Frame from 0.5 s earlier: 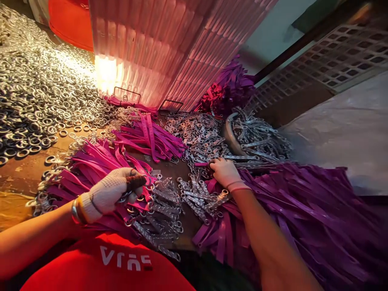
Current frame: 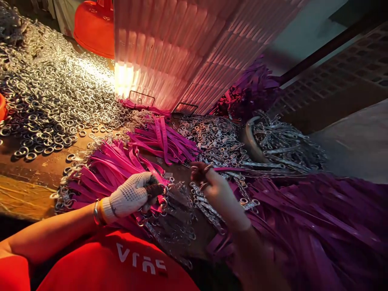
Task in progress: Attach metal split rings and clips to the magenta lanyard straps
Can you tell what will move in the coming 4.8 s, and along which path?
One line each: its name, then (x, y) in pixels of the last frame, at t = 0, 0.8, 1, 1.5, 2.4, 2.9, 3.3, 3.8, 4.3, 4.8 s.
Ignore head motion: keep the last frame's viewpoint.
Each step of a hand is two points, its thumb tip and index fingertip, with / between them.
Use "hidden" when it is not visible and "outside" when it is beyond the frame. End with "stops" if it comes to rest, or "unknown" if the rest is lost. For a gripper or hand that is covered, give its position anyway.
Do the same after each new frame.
magenta lanyard strap: hidden hidden hidden (168, 146) (164, 156) (162, 158) (140, 166) hidden hidden hidden
silver metal clip strip: (205, 170) (180, 188) (184, 198) (199, 186) (178, 183) (170, 189) (179, 201) hidden hidden hidden
silver metal clip strip: hidden hidden hidden hidden hidden hidden hidden (206, 198) (177, 184) (174, 194)
left hand: (168, 186)/(156, 196) (174, 181)/(169, 183) (182, 172)/(180, 175) (171, 160)/(172, 161) (161, 181)/(166, 186) (157, 184)/(163, 191) (122, 147)/(124, 142) (161, 171)/(166, 175) (157, 189)/(160, 184) (157, 189)/(153, 188)
right hand: (202, 180)/(191, 167) (170, 192)/(170, 196) (179, 186)/(173, 188) (194, 179)/(187, 172) (181, 192)/(172, 179) (173, 195)/(163, 185) (191, 205)/(183, 192) (213, 205)/(206, 203) (161, 194)/(154, 177) (162, 179)/(158, 175)

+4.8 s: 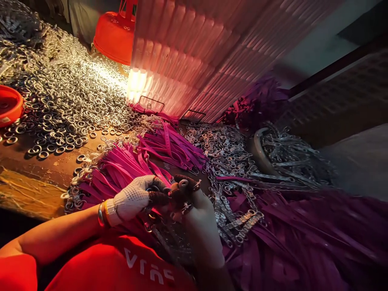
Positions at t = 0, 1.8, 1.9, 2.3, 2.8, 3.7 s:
magenta lanyard strap: hidden (170, 150) (172, 149) (170, 144) (164, 144) (160, 162)
silver metal clip strip: (189, 202) (217, 200) (216, 198) (188, 180) (180, 176) (186, 184)
left hand: (171, 196)/(166, 194) (190, 164)/(189, 160) (191, 164)/(189, 160) (198, 165)/(183, 173) (172, 173)/(171, 178) unknown
right hand: (176, 186)/(170, 180) (213, 190)/(204, 183) (211, 191)/(204, 181) (194, 188)/(185, 184) (186, 185)/(178, 180) (176, 186)/(177, 184)

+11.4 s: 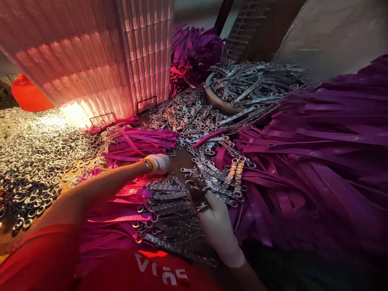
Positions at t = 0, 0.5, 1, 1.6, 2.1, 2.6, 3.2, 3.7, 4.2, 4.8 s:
handful of metal split rings: hidden hidden hidden hidden hidden (123, 213) (121, 230) hidden hidden hidden
magenta lanyard strap: hidden (123, 180) (124, 190) (126, 193) (117, 186) hidden hidden hidden hidden hidden
magenta lanyard strap: hidden hidden hidden hidden hidden hidden hidden hidden (135, 150) (127, 172)
silver metal clip strip: (201, 202) (161, 209) (148, 219) (149, 220) (170, 189) hidden hidden hidden hidden hidden
silver metal clip strip: hidden hidden hidden hidden hidden (198, 185) (145, 222) (150, 209) (180, 193) (162, 196)
right hand: (190, 191)/(183, 183) (162, 209)/(149, 206) (154, 218)/(150, 223) (154, 229)/(151, 231) (184, 205)/(179, 198) (203, 190)/(194, 186) (143, 222)/(129, 210) (150, 207)/(145, 204) (171, 180)/(165, 180) (162, 198)/(155, 198)

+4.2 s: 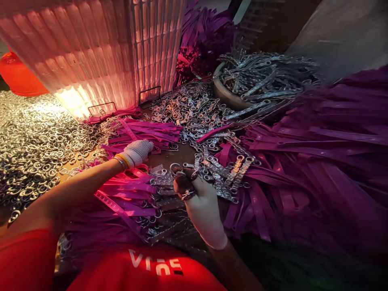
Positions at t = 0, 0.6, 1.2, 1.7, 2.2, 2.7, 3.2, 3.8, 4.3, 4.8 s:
handful of metal split rings: hidden hidden hidden hidden hidden (124, 207) (130, 221) hidden hidden hidden
magenta lanyard strap: (136, 143) (131, 167) (139, 176) (128, 179) (118, 207) hidden hidden hidden hidden hidden
silver metal clip strip: (188, 191) (167, 193) (159, 207) (151, 204) (162, 231) hidden hidden hidden hidden hidden
silver metal clip strip: hidden hidden hidden hidden hidden (203, 178) (161, 212) (158, 213) (179, 199) (191, 200)
left hand: (150, 158)/(152, 154) (152, 178)/(144, 191) (143, 211)/(150, 212) (135, 213)/(137, 217) unknown
right hand: (179, 176)/(171, 176) (168, 195)/(160, 194) (160, 209)/(154, 201) (156, 216)/(154, 210) (168, 215)/(162, 207) (209, 186)/(204, 190) (156, 210)/(147, 202) (146, 219)/(152, 212) (165, 192)/(166, 202) (180, 191)/(172, 179)

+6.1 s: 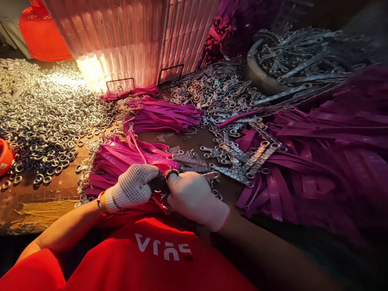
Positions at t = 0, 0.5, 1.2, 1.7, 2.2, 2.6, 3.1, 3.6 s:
magenta lanyard strap: (138, 148) (151, 151) hidden hidden hidden hidden hidden hidden
magenta lanyard strap: hidden hidden hidden hidden hidden hidden (163, 114) (158, 122)
silver metal clip strip: (169, 178) (189, 166) hidden hidden hidden hidden hidden hidden
silver metal clip strip: hidden (224, 163) (200, 168) (192, 183) (188, 177) (206, 157) (233, 153) (196, 153)
left hand: (155, 182)/(154, 188) (128, 144)/(128, 139) (173, 168)/(168, 150) (167, 174)/(167, 158) (178, 174)/(184, 163) (200, 144)/(204, 137) (177, 131)/(183, 129) (177, 135)/(176, 140)
right hand: (174, 187)/(170, 186) (223, 168)/(218, 165) (182, 176)/(176, 161) (177, 177)/(168, 164) (183, 179)/(184, 184) (204, 162)/(203, 167) (226, 141)/(213, 145) (199, 156)/(186, 149)

